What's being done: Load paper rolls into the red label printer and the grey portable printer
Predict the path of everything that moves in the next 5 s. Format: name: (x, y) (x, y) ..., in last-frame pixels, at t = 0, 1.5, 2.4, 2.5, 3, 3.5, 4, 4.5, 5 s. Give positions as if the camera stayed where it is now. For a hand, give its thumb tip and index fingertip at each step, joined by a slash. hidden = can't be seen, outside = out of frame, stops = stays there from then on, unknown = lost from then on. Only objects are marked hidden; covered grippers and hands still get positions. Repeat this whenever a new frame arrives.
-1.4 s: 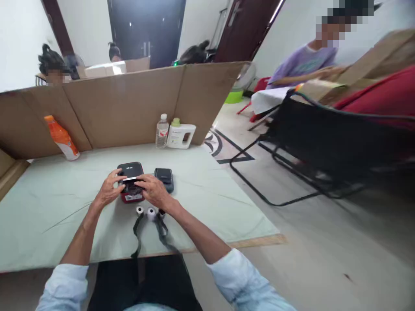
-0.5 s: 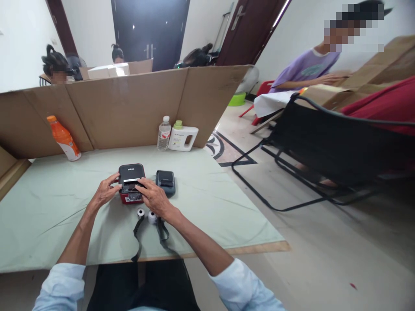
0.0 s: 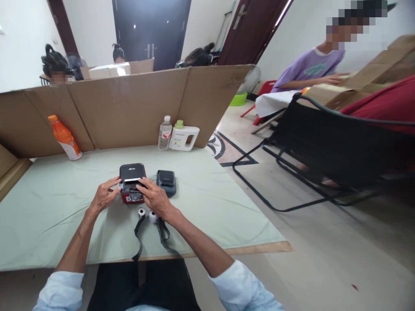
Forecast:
black paper roll with white ends: hidden hidden hidden hidden (133, 180) (133, 180) (129, 172) (150, 180) (176, 216)
left hand: (121, 188)/(123, 180) (122, 193)/(124, 187) (126, 194)/(125, 187) (126, 194)/(125, 187) (124, 187)/(125, 184) (121, 178)/(127, 168) (129, 177)/(133, 174) (146, 179)/(154, 179) (171, 211)/(174, 216)
right hand: (146, 194)/(134, 187) (146, 195)/(135, 188) (146, 193)/(136, 188) (146, 192)/(137, 188) (144, 191)/(137, 187) (142, 182)/(139, 185) (134, 165)/(136, 172) (177, 181)/(175, 183) (199, 234)/(193, 233)

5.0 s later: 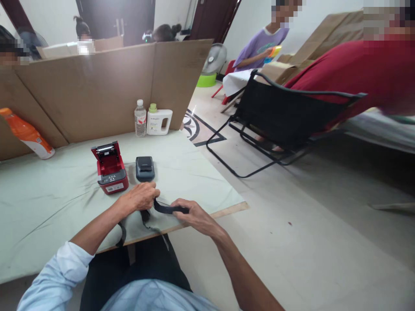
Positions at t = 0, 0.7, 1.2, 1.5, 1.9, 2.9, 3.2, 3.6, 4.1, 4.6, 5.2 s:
black paper roll with white ends: (123, 204) (123, 204) (120, 202) (113, 197) (117, 200) (120, 214) (119, 214) (117, 217) (119, 221) (115, 210) (103, 181)
left hand: (150, 197)/(153, 201) (118, 196)/(129, 194) (117, 204)/(126, 201) (112, 199)/(119, 193) (115, 204)/(121, 195) (121, 228)/(124, 200) (121, 238)/(123, 202) (120, 238)/(128, 208) (120, 244)/(125, 208) (110, 218)/(119, 204) (94, 183)/(102, 177)
right hand: (174, 213)/(170, 212) (159, 226)/(156, 225) (143, 204)/(141, 205) (126, 204)/(125, 187) (122, 197)/(116, 198) (122, 213)/(118, 217) (122, 213)/(118, 218) (118, 218)/(117, 217) (123, 223)/(119, 221) (116, 204)/(112, 204) (112, 206)/(113, 194)

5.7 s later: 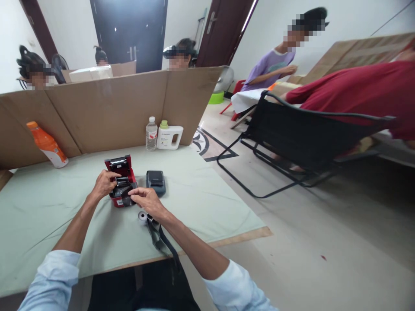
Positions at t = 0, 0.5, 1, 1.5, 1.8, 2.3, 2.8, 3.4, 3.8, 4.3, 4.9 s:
red and black label printer: (122, 183) (122, 183) (122, 183) (120, 185) (121, 186) (122, 187) (122, 186) (122, 186) (97, 186) (80, 194) (80, 194)
left hand: (114, 182)/(121, 175) (114, 184)/(124, 178) (113, 184)/(121, 178) (107, 174)/(111, 171) (110, 169)/(109, 158) (116, 200)/(116, 183) (118, 202)/(116, 184) (120, 202)/(115, 182) (94, 203)/(88, 183) (77, 209)/(67, 190) (144, 194)/(144, 181)
right hand: (130, 197)/(128, 195) (129, 197)/(128, 196) (127, 195)/(125, 193) (130, 200)/(127, 198) (130, 204)/(127, 201) (132, 205)/(131, 202) (143, 195)/(131, 182) (140, 199)/(131, 181) (112, 200)/(105, 186) (95, 207)/(90, 190) (162, 182)/(163, 183)

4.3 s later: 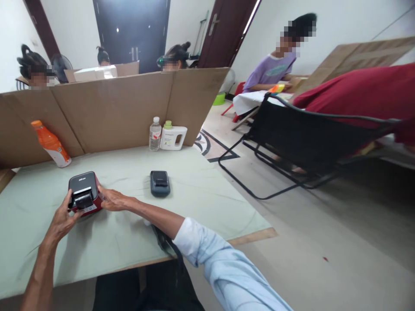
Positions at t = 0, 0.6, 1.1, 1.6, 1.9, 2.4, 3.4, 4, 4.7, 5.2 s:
grey portable printer: (160, 183) (160, 181) (138, 182) (130, 187) stops
left hand: (81, 208)/(71, 189) (148, 194)/(149, 181) (134, 196)/(132, 183) (125, 195)/(122, 182) (119, 186)/(123, 185) (119, 189)/(123, 184) (120, 187)/(124, 189) (121, 185)/(121, 184) (119, 185)/(120, 177) (121, 185)/(122, 176)
right hand: (100, 206)/(94, 189) (167, 182)/(167, 183) (143, 185)/(141, 181) (137, 191)/(134, 181) (135, 194)/(134, 180) (136, 198)/(134, 180) stops

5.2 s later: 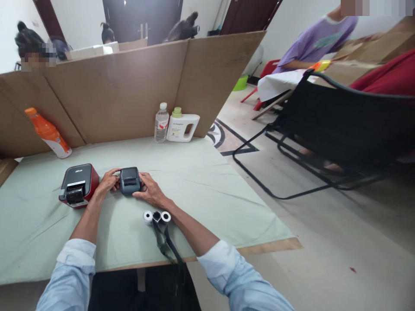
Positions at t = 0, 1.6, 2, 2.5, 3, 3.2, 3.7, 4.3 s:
right hand: (133, 195)/(133, 176) (133, 195)/(132, 177) (133, 195)/(132, 176) (133, 194)/(132, 176) (133, 193)/(133, 174) (132, 192)/(133, 173) (135, 182)/(134, 168) (124, 179)/(120, 170)

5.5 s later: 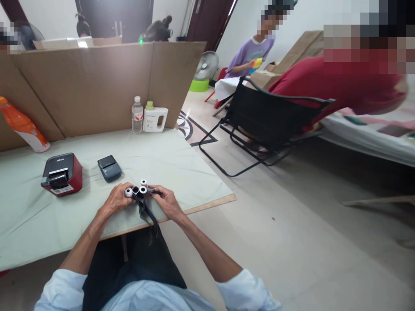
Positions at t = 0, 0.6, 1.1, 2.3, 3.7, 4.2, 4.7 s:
white paper roll with dark tail: (129, 193) (108, 196) (103, 196) hidden (103, 195) stops
thin black hollow-core paper roll: (136, 191) (136, 191) (136, 191) (111, 188) (122, 169) (126, 167) (118, 164)
small paper roll with white ends: (144, 184) (126, 190) stops
left hand: (133, 199)/(136, 191) (107, 201)/(116, 192) (98, 202)/(110, 193) (107, 190)/(116, 185) (104, 166)/(106, 159) (105, 166)/(106, 160) (99, 157)/(101, 161)
right hand: (150, 193)/(149, 194) (133, 202)/(132, 202) (140, 206)/(137, 209) (132, 185)/(130, 182) (122, 162)/(120, 168) (125, 162)/(125, 165) (116, 161)/(116, 160)

